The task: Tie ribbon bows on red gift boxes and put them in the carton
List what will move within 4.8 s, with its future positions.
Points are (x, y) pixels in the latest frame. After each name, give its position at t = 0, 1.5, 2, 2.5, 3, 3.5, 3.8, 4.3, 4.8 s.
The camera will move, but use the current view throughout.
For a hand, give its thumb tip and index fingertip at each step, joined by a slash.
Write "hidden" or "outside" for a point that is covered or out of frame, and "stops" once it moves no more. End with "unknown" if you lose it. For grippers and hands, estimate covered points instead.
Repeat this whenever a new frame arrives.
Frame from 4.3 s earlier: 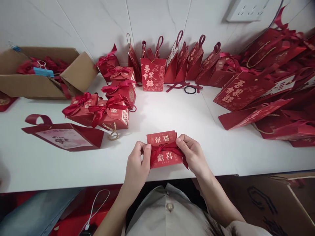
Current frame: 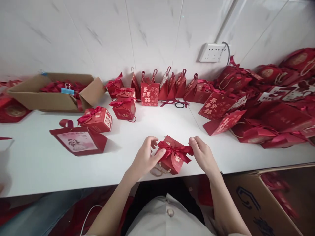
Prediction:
red gift box with bow and bead handle: (173, 155) (170, 158) (170, 159) (169, 156) (169, 155) (167, 156) stops
left hand: (162, 147)/(157, 142) (174, 151)/(169, 145) (167, 151)/(169, 144) (168, 149)/(166, 144) (169, 148)/(167, 146) (161, 151)/(159, 157) (159, 149)/(156, 156) (155, 149)/(153, 156) (154, 147)/(151, 153)
right hand: (189, 137)/(190, 149) (189, 171)/(196, 183) (161, 179)/(172, 199) (163, 173)/(163, 192) (160, 186)/(169, 206) (168, 138)/(175, 145) (178, 145)/(178, 150) (182, 146)/(184, 154) (186, 145)/(182, 152)

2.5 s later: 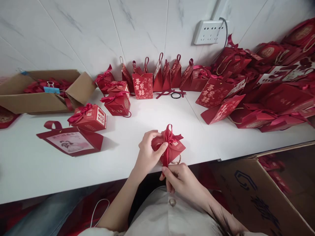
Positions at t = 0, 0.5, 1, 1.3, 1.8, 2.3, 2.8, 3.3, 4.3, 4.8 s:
left hand: (165, 142)/(162, 138) (166, 141)/(164, 139) (158, 145)/(156, 151) (156, 143)/(153, 150) (151, 143)/(150, 151) (150, 141)/(148, 148) (155, 156)/(151, 167) (165, 153)/(165, 160) (165, 144)/(167, 145) (164, 143)/(166, 142)
right hand: (161, 167)/(162, 184) (159, 180)/(168, 197) (164, 131)/(172, 137) (175, 137)/(175, 142) (179, 138)/(181, 146) (183, 137)/(179, 144) (180, 143)/(183, 149) (183, 142)/(181, 143) (173, 166)/(170, 171) (173, 170)/(174, 183)

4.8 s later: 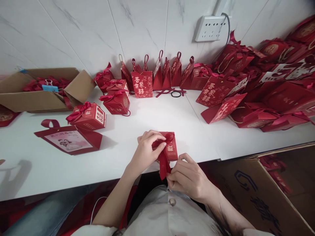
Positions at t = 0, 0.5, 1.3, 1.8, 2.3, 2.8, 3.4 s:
red gift box with bow and bead handle: (165, 147) (165, 146) (163, 145) (162, 144) (162, 144) (162, 144) (184, 143)
left hand: (163, 142)/(165, 141) (164, 142)/(166, 138) (153, 140)/(150, 143) (149, 136)/(147, 144) (147, 137)/(146, 145) (149, 139)/(147, 145) (181, 157)/(183, 161)
right hand: (171, 170)/(173, 183) (173, 126)/(184, 139) (171, 132)/(182, 144) (173, 139)/(177, 146) (176, 139)/(179, 146) (167, 160)/(170, 126) (182, 155)/(205, 129)

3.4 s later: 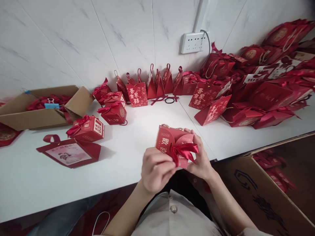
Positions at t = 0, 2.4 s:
left hand: (173, 159)/(174, 163) (194, 150)/(193, 150)

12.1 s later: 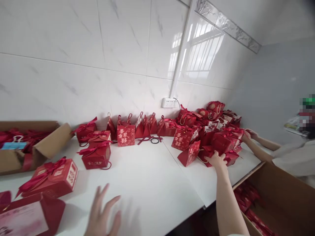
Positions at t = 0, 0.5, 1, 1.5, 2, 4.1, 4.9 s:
plain-topped red gift box with bow and rope handle: (209, 155) (213, 173) (149, 200) (147, 198) (158, 195) (160, 199) (161, 199)
left hand: (113, 211)/(119, 192) (149, 211)/(154, 197) (143, 194)/(140, 184) (124, 179)/(121, 175) (151, 195)/(144, 181) outside (149, 192)/(149, 194)
right hand: (204, 153)/(213, 150) (203, 170)/(224, 165) (168, 203)/(162, 177) (172, 221)/(171, 224) (170, 194)/(167, 185) (173, 207)/(179, 218) (177, 206)/(182, 218)

